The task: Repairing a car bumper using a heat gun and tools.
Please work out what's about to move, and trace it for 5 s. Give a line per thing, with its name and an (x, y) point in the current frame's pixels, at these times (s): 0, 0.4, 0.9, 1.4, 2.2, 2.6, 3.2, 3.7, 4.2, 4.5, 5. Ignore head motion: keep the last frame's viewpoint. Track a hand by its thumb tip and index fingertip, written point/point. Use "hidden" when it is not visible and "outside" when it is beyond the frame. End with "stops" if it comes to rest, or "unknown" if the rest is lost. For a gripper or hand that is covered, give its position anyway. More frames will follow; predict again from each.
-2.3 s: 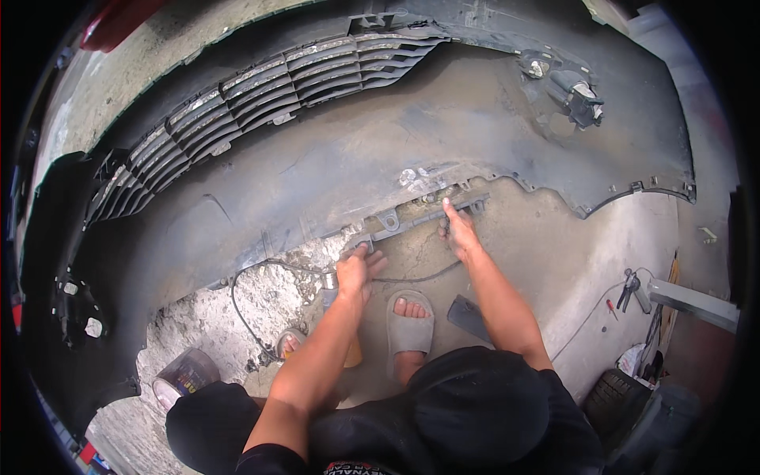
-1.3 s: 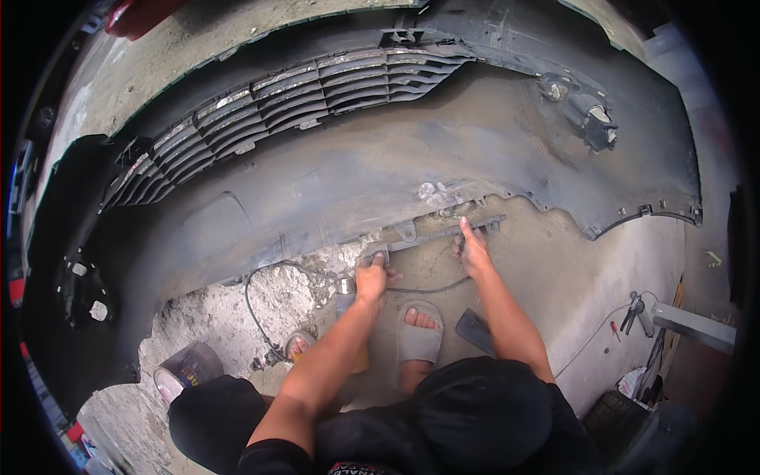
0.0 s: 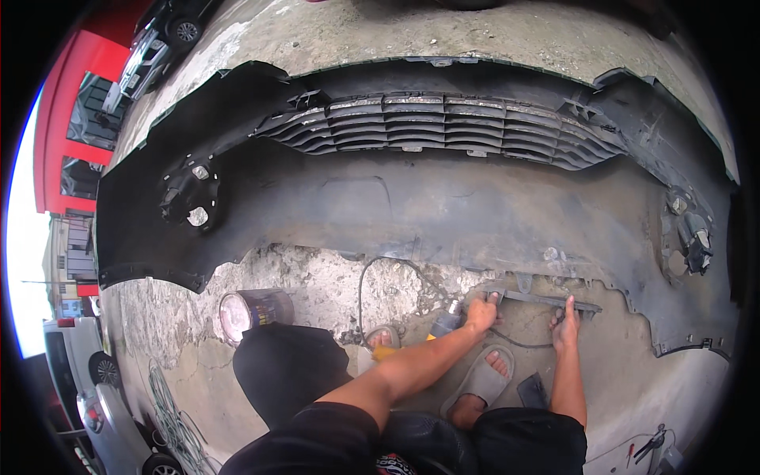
dark grey car bumper: (422, 190) (422, 190) (422, 190) (422, 190) (422, 190) (429, 199) (419, 202) (432, 192) (463, 180) (457, 162) (462, 120)
short grey plastic strip: (537, 299) (538, 299) (535, 295) (543, 301) (569, 332) stops
left hand: (497, 293)/(496, 296) (498, 290)/(497, 290) (497, 291)/(496, 299) (505, 305)/(495, 315) (413, 243)/(397, 233) (370, 316)/(369, 310) (346, 261)/(343, 241) (329, 251)/(329, 247) (309, 247)/(307, 247) (286, 216)/(284, 214) (197, 138)/(183, 125)
right hand: (573, 295)/(564, 305) (573, 292)/(565, 302) (572, 289)/(563, 300) (576, 287)/(570, 299) (589, 304)/(596, 302) (569, 289)/(564, 267) (564, 277)/(560, 257) (564, 281)/(562, 261) (583, 268)/(579, 260) (615, 235)/(610, 226) (690, 175)/(698, 156)

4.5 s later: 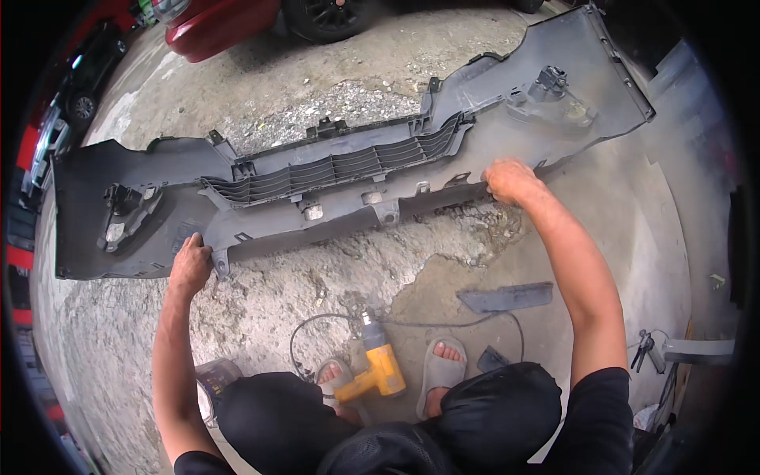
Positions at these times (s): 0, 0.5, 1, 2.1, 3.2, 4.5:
dark grey car bumper: (350, 196) (344, 157) (354, 211) (328, 214) (343, 215) (363, 234)
left hand: (209, 260)/(207, 259) (138, 174)/(128, 166) (130, 178)/(121, 204) (142, 141)/(146, 147) (360, 375)/(371, 347) (444, 347)/(446, 340)
right hand: (498, 187)/(493, 185) (523, 91)/(528, 77) (506, 73)/(524, 69) (386, 70)/(392, 57) (365, 64)/(361, 61) (484, 328)/(477, 338)

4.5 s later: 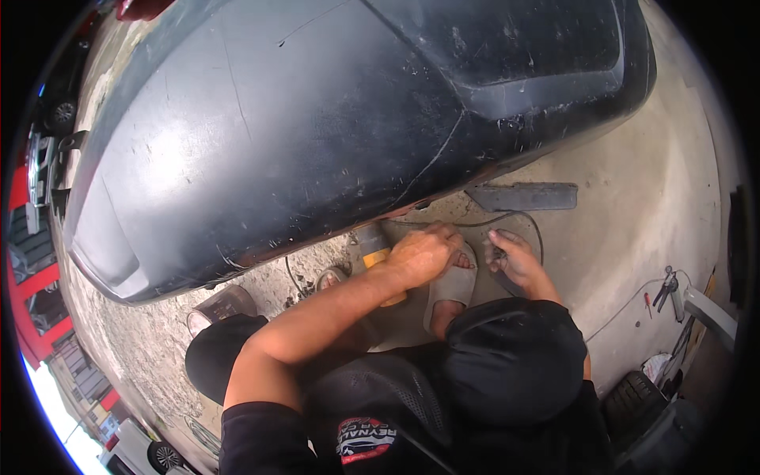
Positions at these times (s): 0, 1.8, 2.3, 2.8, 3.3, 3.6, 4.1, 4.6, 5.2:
yellow heat gun: (378, 261) (254, 354) (209, 194) (178, 144) (210, 119) (301, 32) (329, 45) (294, 55) (206, 67)
long grey plastic strip: (506, 278) (517, 280) (565, 305) (675, 94) outside outside outside stops
small dark plastic piece: hidden hidden hidden hidden hidden hidden hidden (609, 21) (618, 415)
left hand: (442, 256)/(444, 246) (262, 372)/(275, 312) (233, 309)/(219, 246) (178, 304)/(162, 222) (215, 262)/(202, 184) (339, 117)/(253, 96) (357, 158)/(267, 126) (251, 261)/(207, 105) (146, 197)/(154, 76)
right hand: (492, 230)/(483, 240) (515, 221)/(521, 213) (567, 316)/(565, 307) (707, 117)/(696, 111) outside outside outside (574, 20)/(572, 21) (601, 422)/(601, 410)

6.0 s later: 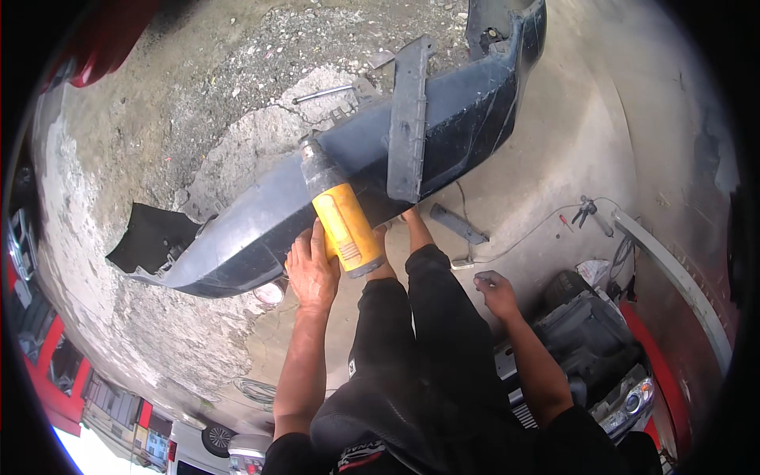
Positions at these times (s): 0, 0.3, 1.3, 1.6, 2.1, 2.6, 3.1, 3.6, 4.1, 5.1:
yellow heat gun: (342, 216) (349, 215) (360, 206) (364, 205) (365, 206) (353, 204) (360, 204) (362, 203) (354, 202) (301, 218)
small dark plastic piece: (484, 280) (482, 272) (478, 277) (471, 258) (468, 261) (464, 264) (461, 252) (459, 254) (499, 293) (571, 234)
left hand: (329, 255)/(318, 220) (336, 254)/(325, 219) (350, 250)/(338, 215) (360, 247)/(344, 215) (353, 246)/(346, 215) (349, 251)/(336, 214) (351, 246)/(342, 212) (350, 246)/(341, 214) (343, 243)/(332, 211) (320, 258)/(292, 232)
right hand: (477, 281)/(478, 280) (472, 272)/(473, 270) (465, 276)/(468, 273) (457, 257)/(458, 254) unknown

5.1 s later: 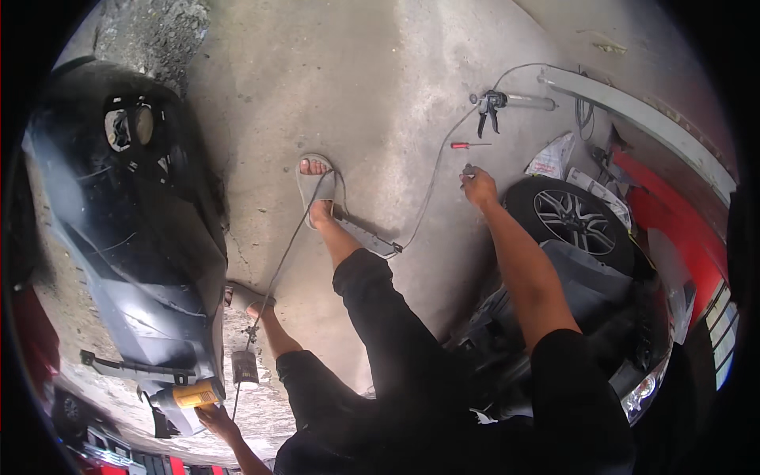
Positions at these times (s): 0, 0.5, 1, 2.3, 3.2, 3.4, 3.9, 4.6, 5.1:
yellow heat gun: (190, 394) (218, 401) (199, 410) (198, 389) (191, 397) (191, 398) (186, 401) (186, 405) (179, 403)
red-handled screwdriver: (468, 145) hidden hidden (158, 370) (131, 338) (130, 338) (128, 346) stops
left hand: (218, 407)/(194, 406) (233, 420)/(210, 410) (224, 416)/(202, 416) (225, 406)/(201, 397) (218, 411)/(194, 402) (218, 411)/(193, 402) (207, 415)/(188, 402) (204, 420)/(196, 410) (198, 420)/(189, 407)
right hand: (461, 178)/(463, 176) (375, 180)/(376, 165) (308, 192)/(311, 173) (158, 384)/(156, 362) (127, 359)/(123, 330) (125, 360)/(125, 331) (120, 362)/(122, 343) stops

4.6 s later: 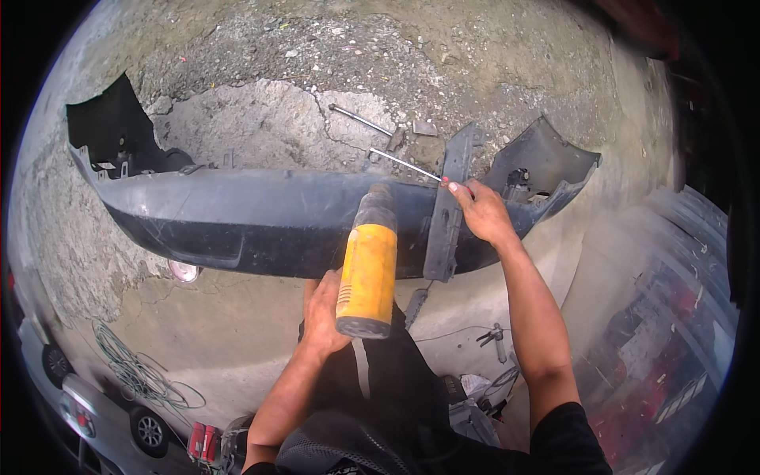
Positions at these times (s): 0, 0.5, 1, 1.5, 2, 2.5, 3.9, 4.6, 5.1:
yellow heat gun: (368, 266) (355, 248) (361, 254) (354, 250) (361, 266) (335, 266) (228, 266) (178, 269) (181, 269)
left hand: (368, 300)/(355, 278) (366, 292)/(354, 267) (372, 305)/(361, 277) (363, 300)/(350, 273) (364, 316)/(361, 292) (351, 315)/(345, 294) (262, 298)/(252, 290) (212, 292)/(199, 267) (214, 293)/(201, 268)
right hand: (453, 184)/(466, 196) (453, 181)/(467, 193) (452, 183)/(465, 192) (453, 183)/(465, 188) (450, 186)/(462, 194) (445, 189)/(458, 197) (454, 191)/(461, 200) (448, 195)/(457, 205) (446, 196)/(453, 207)

